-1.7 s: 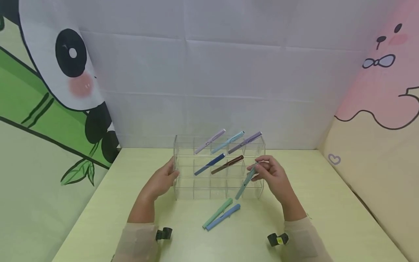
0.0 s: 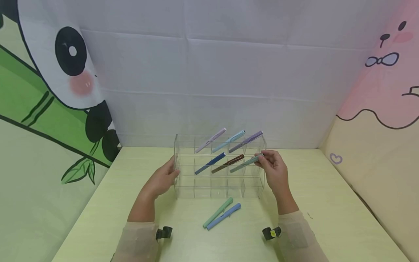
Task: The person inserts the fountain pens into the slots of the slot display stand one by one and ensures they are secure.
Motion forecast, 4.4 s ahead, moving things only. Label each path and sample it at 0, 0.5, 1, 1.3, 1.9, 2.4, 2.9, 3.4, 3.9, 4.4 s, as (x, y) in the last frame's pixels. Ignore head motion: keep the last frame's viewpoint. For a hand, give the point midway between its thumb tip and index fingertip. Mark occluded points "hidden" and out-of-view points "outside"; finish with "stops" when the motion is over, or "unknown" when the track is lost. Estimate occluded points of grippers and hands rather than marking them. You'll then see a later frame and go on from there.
cornflower blue fountain pen: (224, 216) (224, 216) (224, 216) (224, 216) (224, 216) (224, 216) (221, 216) (222, 215) (225, 203) (228, 182)
right hand: (254, 154) (252, 156) (251, 155) (254, 153) (241, 170) (226, 203) (230, 209) (234, 210) (227, 196) (228, 171)

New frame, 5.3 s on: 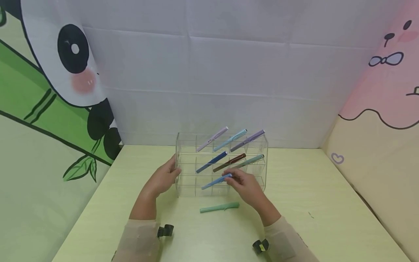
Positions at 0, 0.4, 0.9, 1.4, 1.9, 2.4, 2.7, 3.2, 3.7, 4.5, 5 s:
mint green fountain pen: (220, 207) (220, 207) (220, 207) (220, 207) (220, 208) (221, 206) (222, 200) (233, 189) (245, 174) (233, 183) (229, 184)
right hand: (218, 176) (215, 179) (214, 179) (227, 197) (230, 211) (233, 205) (228, 193) (232, 178) (248, 166) (236, 180) (232, 181)

